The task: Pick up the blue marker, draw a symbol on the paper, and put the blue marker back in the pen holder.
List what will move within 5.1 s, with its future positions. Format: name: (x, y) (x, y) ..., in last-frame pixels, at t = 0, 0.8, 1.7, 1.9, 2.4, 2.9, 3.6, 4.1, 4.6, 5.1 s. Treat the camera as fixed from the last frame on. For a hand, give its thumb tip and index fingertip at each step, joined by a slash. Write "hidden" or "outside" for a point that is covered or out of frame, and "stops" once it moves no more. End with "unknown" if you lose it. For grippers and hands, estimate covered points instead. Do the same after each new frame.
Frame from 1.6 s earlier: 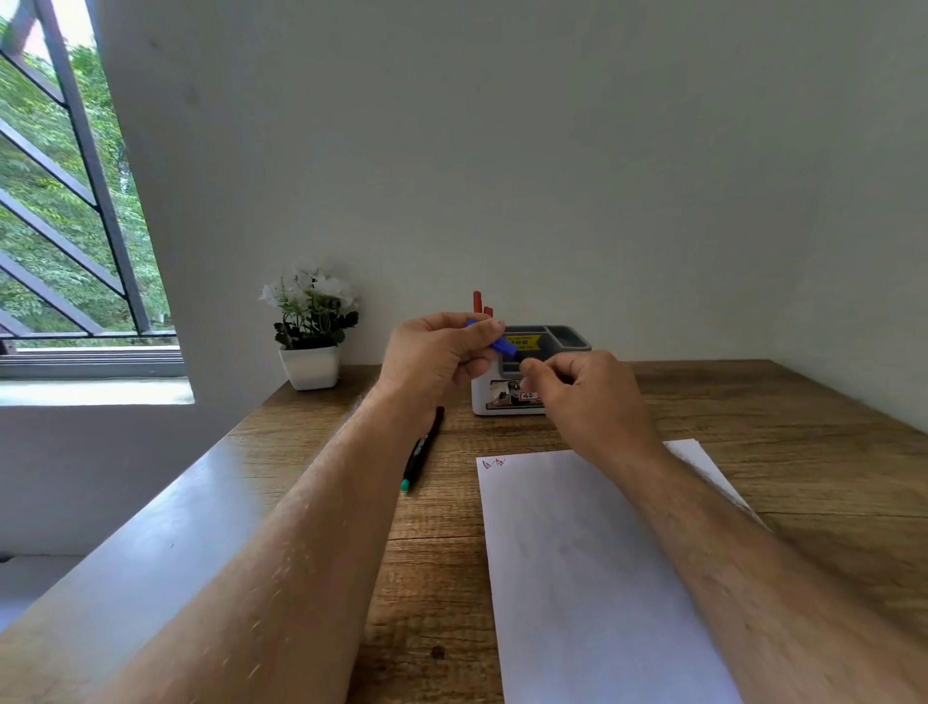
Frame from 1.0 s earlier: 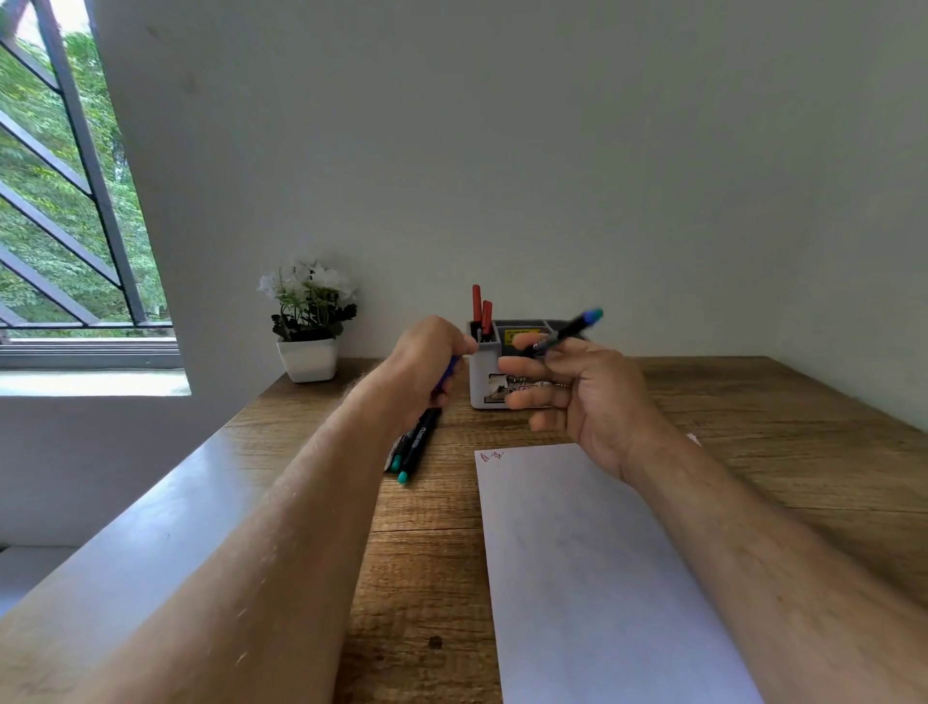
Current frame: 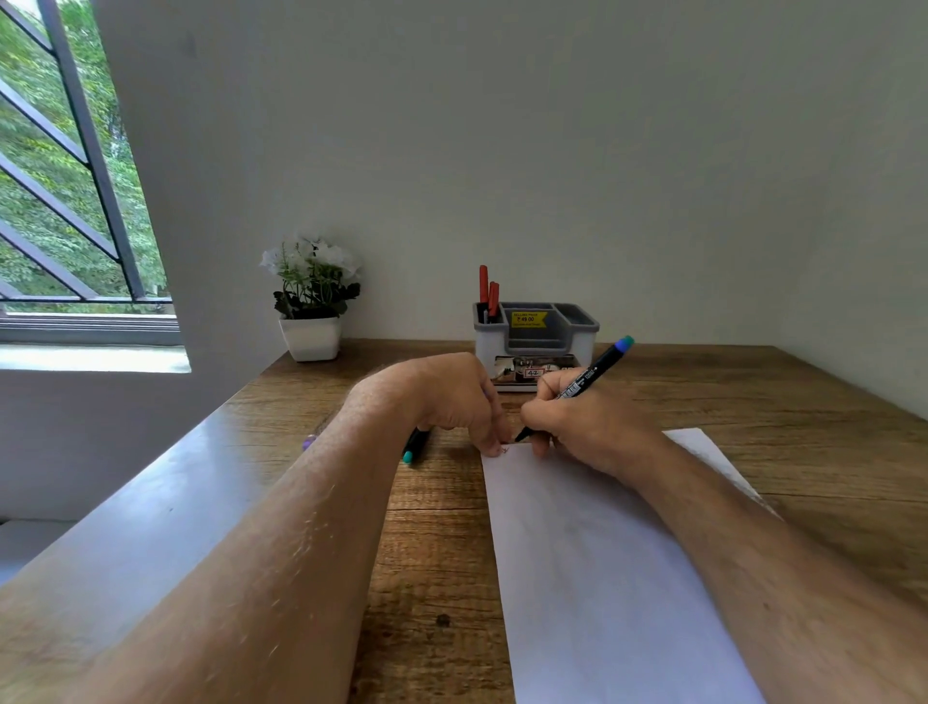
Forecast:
blue marker: (577, 386) (573, 390) (580, 387) (608, 362) (642, 333) (634, 334) (603, 328) (572, 324) (554, 318) (458, 252)
blue marker cap: hidden hidden (488, 396) (493, 380) (509, 337) (512, 344) (532, 334) (512, 319) (487, 306) (409, 239)
left hand: (499, 451)/(510, 441) (498, 446)/(511, 437) (497, 452)/(515, 442) (493, 405)/(528, 405) (509, 360)/(535, 338) (511, 361)/(535, 341) (520, 350)/(521, 326) (499, 305)/(493, 311) (506, 304)/(475, 298) (440, 243)/(400, 227)
right hand: (522, 418)/(537, 428) (510, 420)/(529, 430) (512, 419)/(535, 428) (534, 380)/(549, 392) (565, 330)/(565, 331) (572, 329)/(559, 332) (554, 326)/(545, 324) (554, 320)/(556, 322) (547, 319)/(547, 321) (587, 306)/(570, 337)

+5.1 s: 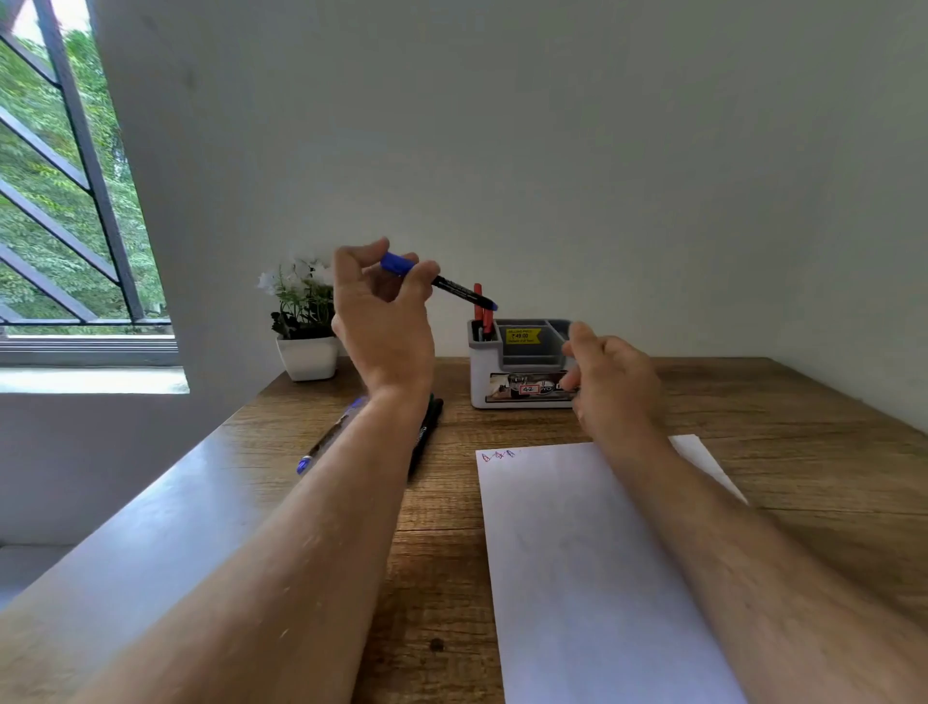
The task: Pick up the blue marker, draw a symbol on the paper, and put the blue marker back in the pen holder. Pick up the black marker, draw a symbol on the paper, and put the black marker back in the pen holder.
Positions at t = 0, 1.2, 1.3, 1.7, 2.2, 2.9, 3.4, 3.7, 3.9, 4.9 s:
blue marker: (439, 283) (491, 315) stops
black marker: (426, 434) (426, 434) (426, 434) (426, 434) (422, 449) (464, 385) (521, 341) (521, 357) (533, 347) (549, 343)
blue marker cap: (397, 266) (490, 307) stops
black marker cap: (435, 409) hidden hidden hidden hidden (470, 336) (502, 282) (496, 301) (506, 309) (508, 321)
left hand: (432, 264)/(393, 250) (494, 301)/(473, 289) (488, 306)/(465, 301) (448, 409)/(412, 388) (436, 408)/(419, 392) (476, 348)/(456, 365) (512, 313)/(514, 324) (509, 295)/(512, 306) (518, 307)/(510, 291) (501, 302)/(498, 304)
right hand: (578, 323)/(562, 354) (525, 354)/(535, 376) (527, 355)/(536, 378) (526, 359)/(539, 389) (522, 356)/(538, 393) (520, 356)/(532, 390) (518, 347)/(508, 364) (510, 370)/(504, 368) (526, 365)/(513, 335) (532, 339)/(538, 376)

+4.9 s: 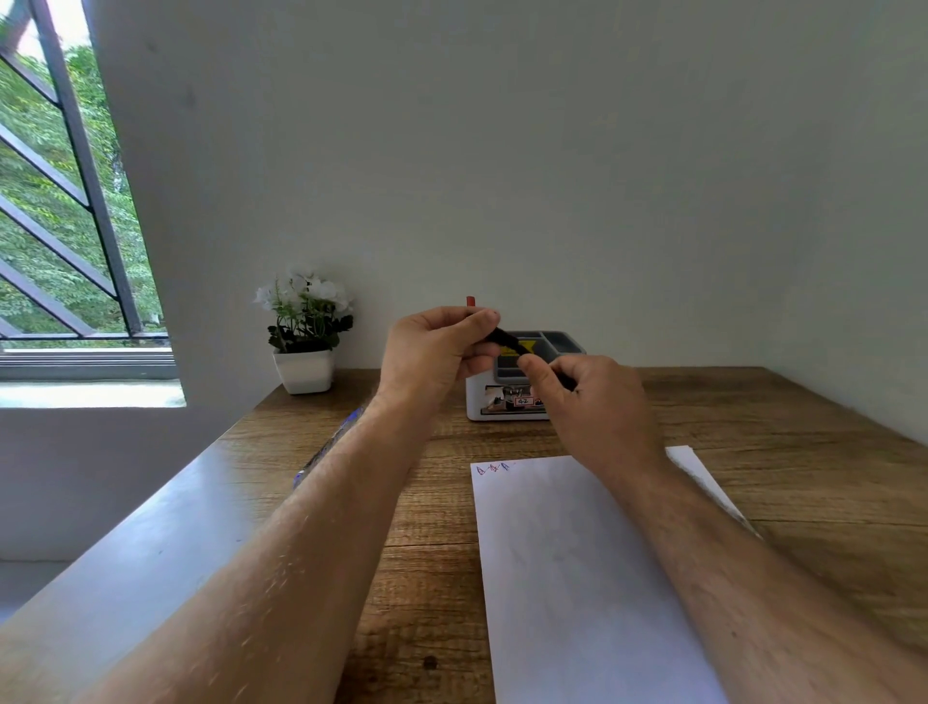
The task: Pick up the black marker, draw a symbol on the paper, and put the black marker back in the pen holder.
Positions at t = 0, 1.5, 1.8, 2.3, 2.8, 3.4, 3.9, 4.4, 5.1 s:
black marker: (539, 360) (570, 401) (564, 408) (563, 412) (566, 412) (565, 411) (596, 380) (591, 377) (562, 353)
black marker cap: (500, 337) hidden hidden hidden hidden hidden (489, 408) (498, 393) (503, 349)
left hand: (494, 317)/(492, 319) (502, 473)/(497, 459) (501, 480)/(509, 468) (502, 479)/(505, 467) (501, 479)/(505, 467) (500, 480)/(505, 468) (497, 433)/(521, 429) (498, 418)/(525, 416) (493, 350)/(496, 336)
right hand: (526, 353)/(532, 390) (524, 432)/(534, 442) (521, 439)/(532, 452) (518, 446)/(535, 453) (520, 444)/(535, 452) (523, 443)/(537, 452) (532, 393)/(541, 396) (545, 371)/(532, 372) (551, 353)/(542, 339)

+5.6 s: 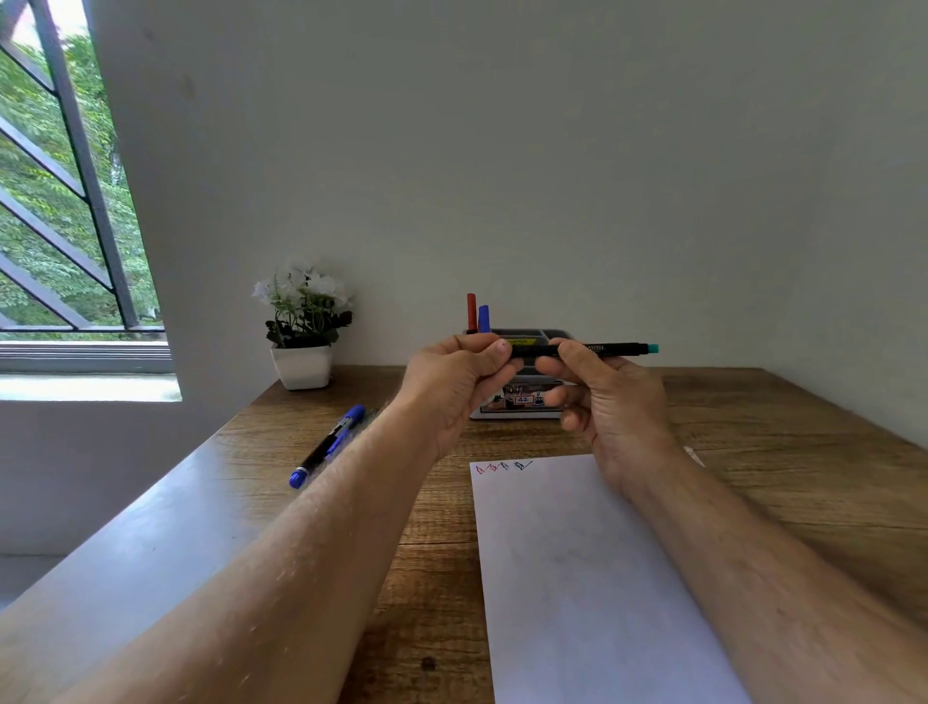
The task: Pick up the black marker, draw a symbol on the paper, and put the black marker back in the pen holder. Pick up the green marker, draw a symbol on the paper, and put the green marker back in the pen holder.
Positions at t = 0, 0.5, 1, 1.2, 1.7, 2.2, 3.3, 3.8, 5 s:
black marker: (571, 350) (503, 317) (445, 303) (456, 308) (478, 331) (478, 321) stops
black marker cap: (515, 350) (455, 312) (439, 266) (456, 272) (475, 308) stops
left hand: (504, 355)/(501, 345) (469, 315)/(444, 296) (450, 276)/(434, 231) (466, 280)/(454, 235) (482, 320)/(478, 310) (495, 318)/(491, 327) (418, 402)/(407, 390) (438, 402)/(424, 393) (516, 316)/(517, 315)
right hand: (559, 340)/(551, 345) (539, 347)/(531, 364) (509, 375)/(514, 399) (506, 377)/(513, 399) (499, 382)/(509, 401) (501, 382)/(512, 403) (508, 382)/(518, 403) (507, 385)/(517, 402) (528, 369)/(517, 353)

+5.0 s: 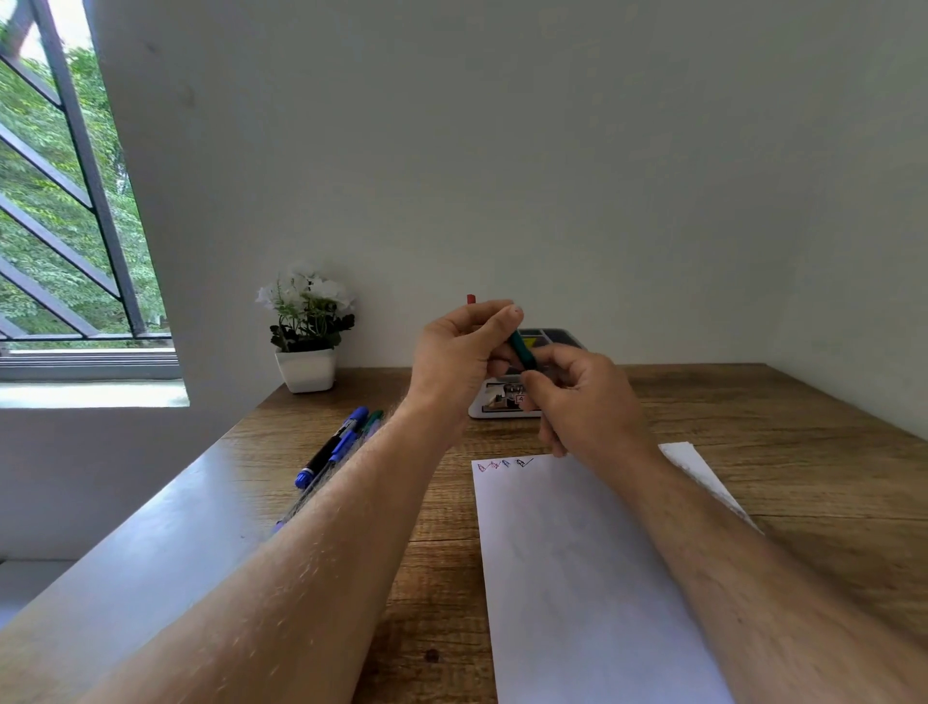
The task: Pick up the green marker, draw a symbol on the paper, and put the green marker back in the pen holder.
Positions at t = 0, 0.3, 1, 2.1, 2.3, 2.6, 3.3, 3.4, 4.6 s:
green marker: (536, 377) (537, 370) (529, 367) (555, 368) (554, 366) (597, 331) (588, 390) (591, 398) (588, 407)
green marker cap: (519, 347) (520, 346) (504, 349) (472, 318) (474, 328) (476, 355) (503, 429) stops
left hand: (514, 315)/(515, 314) (516, 323)/(518, 316) (498, 327)/(501, 332) (463, 325)/(492, 302) (466, 332)/(495, 314) (492, 343)/(501, 338) (522, 484)/(521, 464) stops
right hand: (526, 367)/(516, 352) (526, 357)/(513, 363) (515, 355)/(511, 382) (576, 332)/(547, 324) (563, 348)/(554, 321) (557, 340)/(560, 352) (545, 411)/(543, 430) (549, 425)/(548, 442) (540, 437)/(560, 450)

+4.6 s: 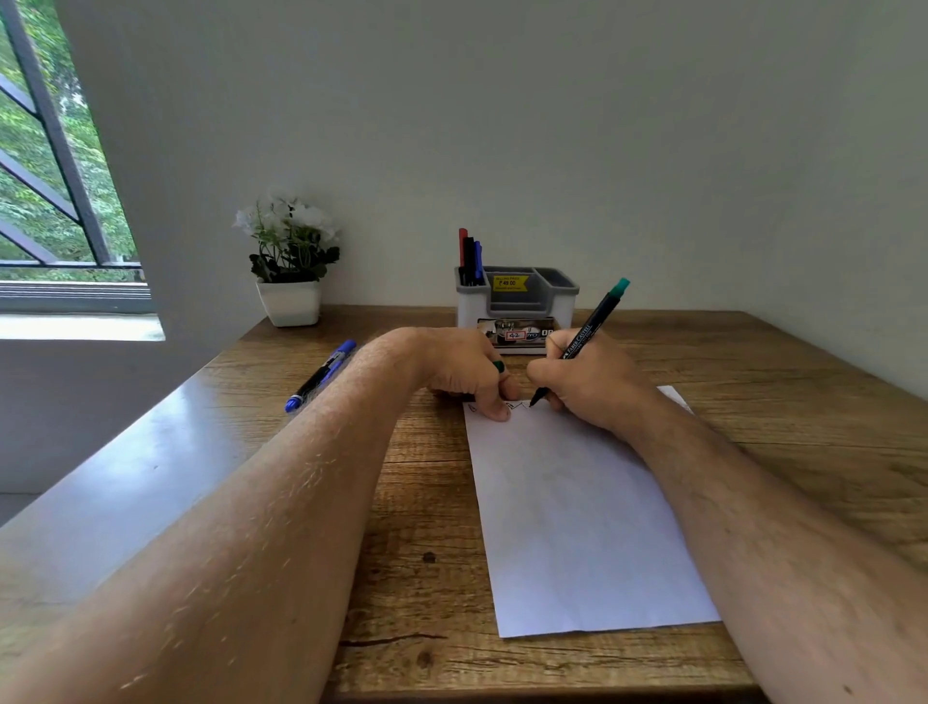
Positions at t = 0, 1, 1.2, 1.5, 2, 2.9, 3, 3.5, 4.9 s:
green marker: (581, 340) (579, 337) (582, 336) (592, 327) (607, 305) (582, 300) (581, 295) (574, 289) (466, 205)
green marker cap: (499, 366) (497, 367) (498, 368) (494, 363) (498, 322) (518, 308) (526, 302) (520, 301) (443, 173)
left hand: (505, 415)/(505, 398) (503, 416)/(506, 400) (503, 415)/(508, 402) (500, 408)/(514, 394) (501, 335)/(522, 335) (503, 306)/(519, 294) (512, 303)/(521, 288) (513, 309)/(515, 288) (456, 180)/(430, 127)
right hand: (532, 369)/(552, 381) (531, 372)/(549, 381) (534, 369)/(552, 380) (534, 349)/(552, 358) (561, 303)/(563, 305) (551, 301)/(534, 294) (564, 289)/(542, 288) (562, 281)/(557, 284) (495, 324)/(514, 358)

